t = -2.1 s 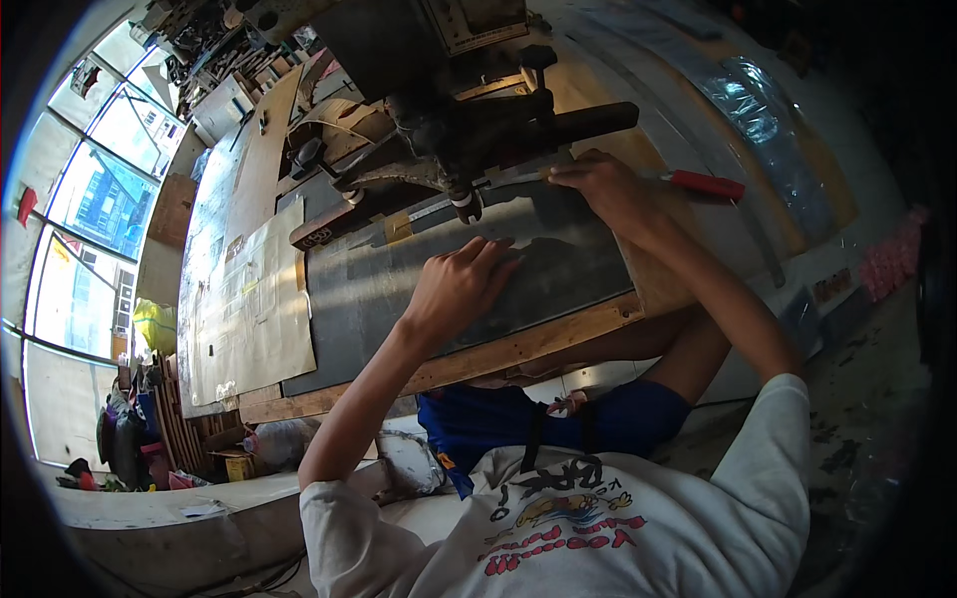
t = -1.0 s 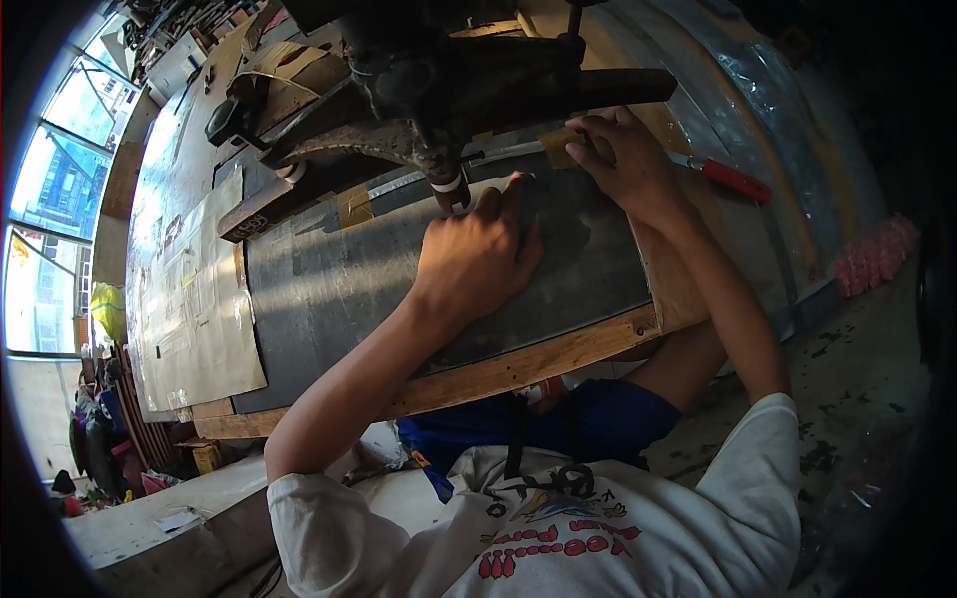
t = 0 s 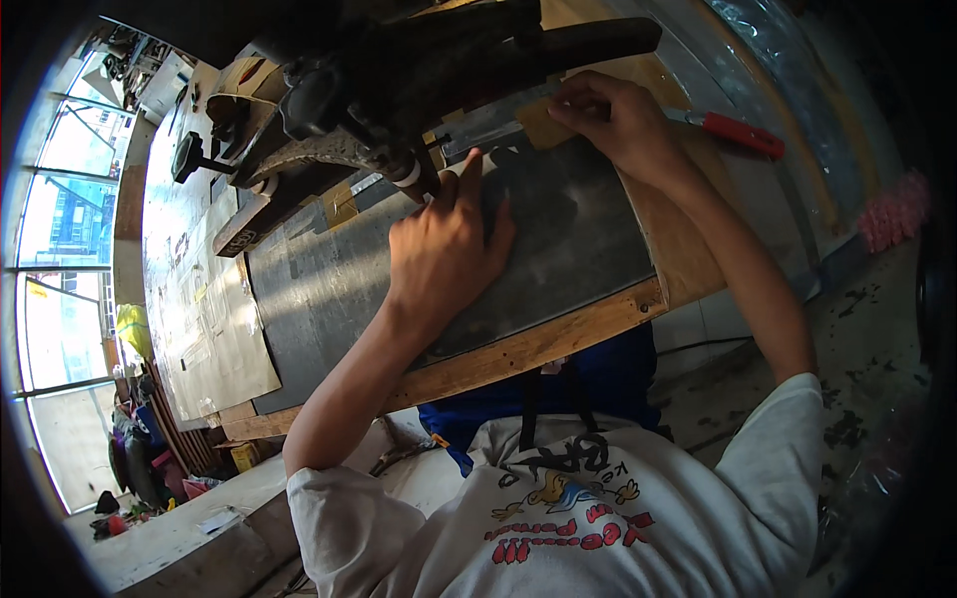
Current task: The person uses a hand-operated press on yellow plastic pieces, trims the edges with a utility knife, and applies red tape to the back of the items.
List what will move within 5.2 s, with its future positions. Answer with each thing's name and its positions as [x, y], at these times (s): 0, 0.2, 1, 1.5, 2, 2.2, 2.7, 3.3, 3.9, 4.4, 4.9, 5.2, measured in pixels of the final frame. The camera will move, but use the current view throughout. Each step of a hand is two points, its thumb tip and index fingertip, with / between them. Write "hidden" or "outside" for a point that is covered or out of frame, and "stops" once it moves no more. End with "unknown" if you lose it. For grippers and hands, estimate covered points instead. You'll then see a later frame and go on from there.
narrow silvery strip with tape: [511, 127] [509, 129] [498, 112] stops
left hand: [504, 198]/[473, 147] [488, 197]/[454, 153] [491, 173]/[452, 134] [491, 167]/[451, 130] [490, 167]/[451, 131] [489, 170]/[448, 134] [490, 167]/[452, 131] [492, 161]/[456, 126] [493, 165]/[457, 130] [489, 167]/[458, 133] [545, 216]/[540, 174] [552, 242]/[571, 190]
right hand: [553, 106]/[557, 91] [547, 96]/[551, 81] [540, 90]/[574, 78] [542, 89]/[571, 71] [537, 85]/[581, 70] [540, 84]/[577, 65] [543, 82]/[576, 68] [559, 101]/[553, 79] [557, 103]/[551, 93] stops

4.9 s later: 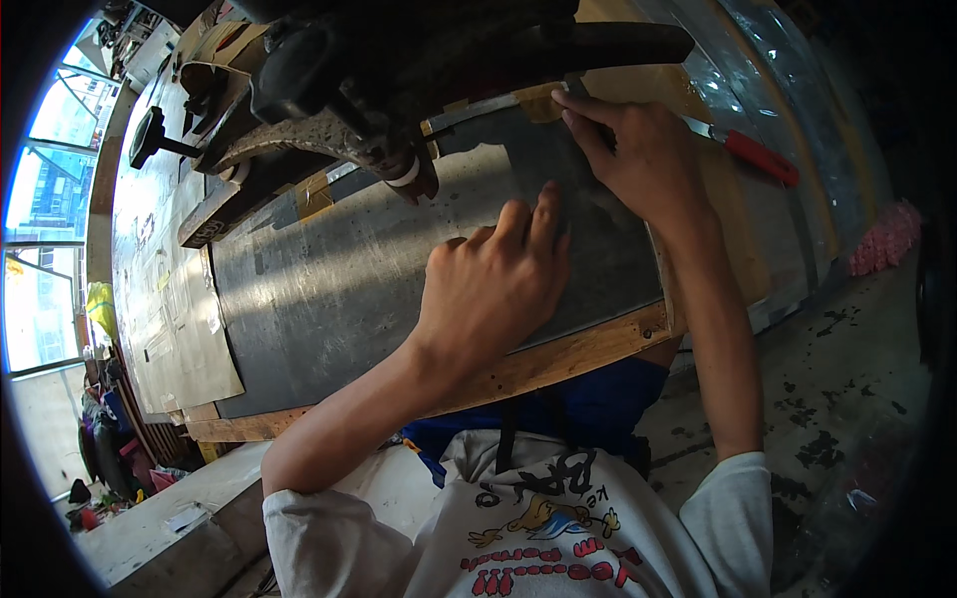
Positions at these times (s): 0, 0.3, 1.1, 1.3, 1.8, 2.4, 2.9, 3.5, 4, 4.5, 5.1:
left hand: [549, 235]/[548, 187] [553, 266]/[582, 210] [547, 293]/[589, 227] [547, 291]/[590, 227] [545, 284]/[590, 223] [538, 237]/[537, 185] [537, 235]/[541, 187] [519, 201]/[484, 137] [510, 164]/[451, 113] [501, 161]/[455, 118] [499, 165]/[457, 115]
right hand: [572, 113]/[562, 93] [573, 115]/[563, 93] [580, 119]/[566, 99] [581, 121]/[569, 97] [578, 117]/[570, 99] [574, 104]/[578, 82] [573, 92]/[576, 89] [570, 84]/[607, 68] [563, 77]/[603, 60] [564, 76]/[594, 56] [563, 78]/[595, 62]

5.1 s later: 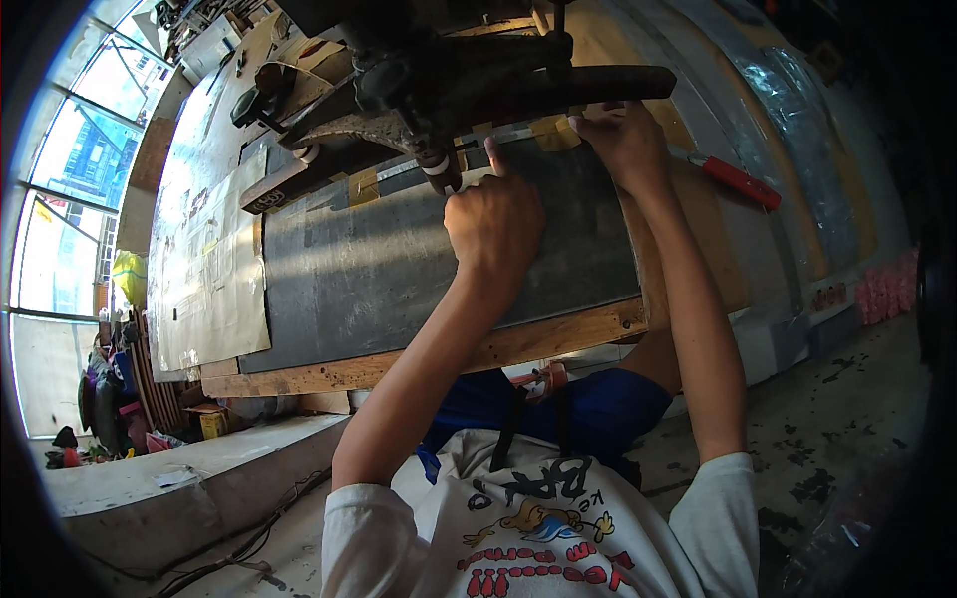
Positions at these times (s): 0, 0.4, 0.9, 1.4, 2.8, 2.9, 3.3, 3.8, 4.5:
right hand: [573, 116]/[603, 103] [573, 113]/[602, 99] [583, 120]/[601, 110] [545, 158]/[542, 132] stops

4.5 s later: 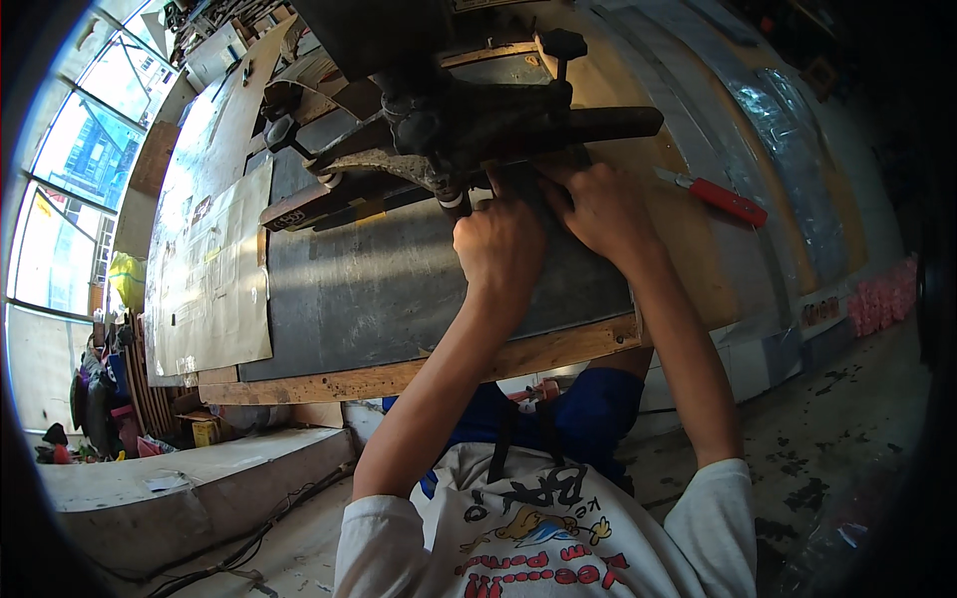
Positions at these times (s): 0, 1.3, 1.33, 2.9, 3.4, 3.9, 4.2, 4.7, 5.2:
red utility knife: [722, 199] [722, 199] [722, 199] [546, 249] [508, 234] [503, 223] stops
left hand: [518, 211]/[482, 161] [510, 221]/[484, 171] [510, 220]/[486, 170] [511, 339]/[534, 303] [489, 343]/[516, 325] [482, 361]/[500, 339] [479, 365]/[495, 343] stops
right hand: [548, 180]/[540, 159] [549, 195]/[540, 168] [549, 195]/[540, 167] [535, 238]/[540, 197] [499, 211]/[508, 212] [490, 211]/[502, 209] stops

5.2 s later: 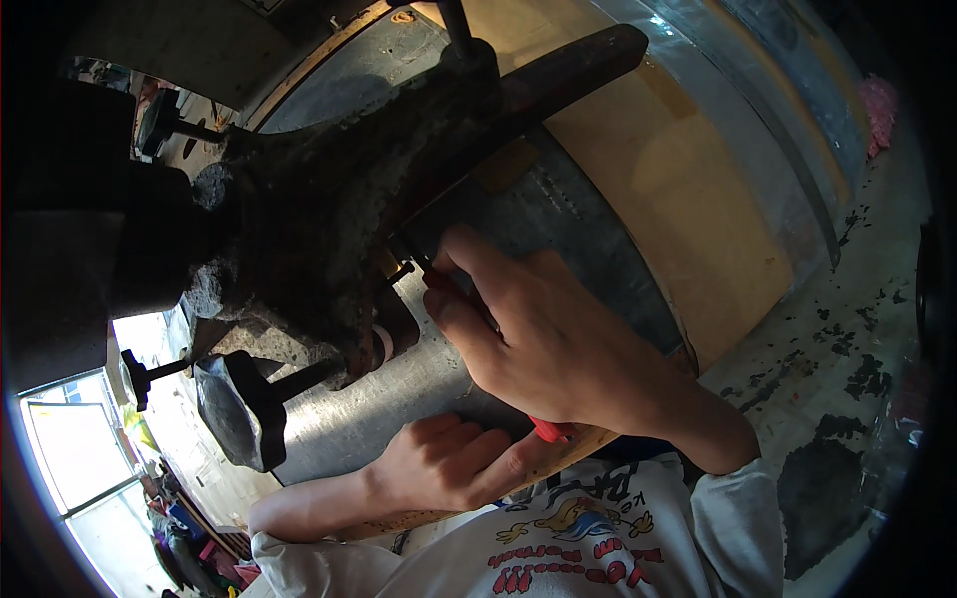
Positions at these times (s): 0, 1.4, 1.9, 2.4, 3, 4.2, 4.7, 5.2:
red utility knife: [465, 302] [459, 299] [462, 297] [466, 295] [464, 298] [762, 434] [543, 184] [590, 253]
narrow silvery strip with tape: [456, 194] [456, 194] [456, 194] [456, 194] [456, 194] [456, 194] [455, 184] [512, 287]
left hand: [509, 448]/[515, 432] [512, 451]/[522, 427] [506, 442]/[524, 425] [503, 446]/[539, 423] [513, 446]/[527, 422] [486, 377]/[503, 368] [484, 365]/[485, 350] [483, 379]/[489, 362]
right hand: [446, 299]/[454, 276] [452, 290]/[454, 278] [453, 287]/[454, 273] [462, 291]/[465, 289] [452, 284]/[455, 280] [754, 396]/[733, 347] [534, 151]/[487, 125] [593, 233]/[551, 204]

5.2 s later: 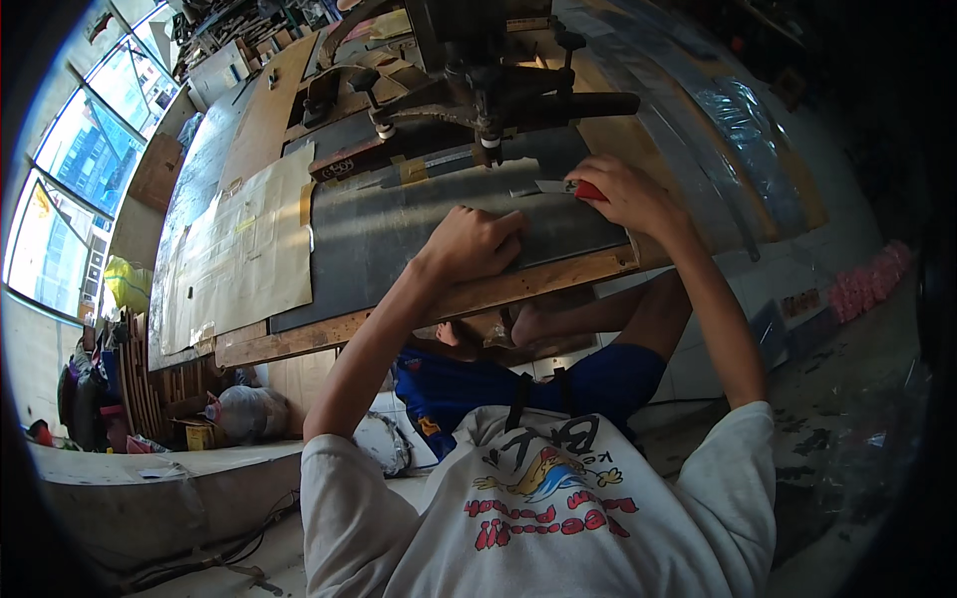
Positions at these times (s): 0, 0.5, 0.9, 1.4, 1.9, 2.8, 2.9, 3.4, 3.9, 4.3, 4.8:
red utility knife: [588, 190] [619, 246] [618, 275] [657, 288] [642, 297] [565, 273] stops
narrow silvery strip with tape: [547, 187] [566, 216] [536, 230] [524, 225] [520, 220] [529, 232] [531, 232] [527, 238] [533, 242] stops
left hand: [513, 235]/[521, 224] [529, 239]/[512, 203] [558, 259]/[528, 220] [515, 263]/[521, 232] [503, 242]/[516, 223] [500, 251]/[520, 236] [499, 251]/[523, 233] [494, 258]/[527, 233] [490, 261]/[520, 237] stops
right hand: [592, 195]/[575, 174] [615, 245]/[606, 214] [596, 259]/[586, 243] [642, 272]/[629, 259] [634, 290]/[632, 269] [567, 280]/[561, 260] stops

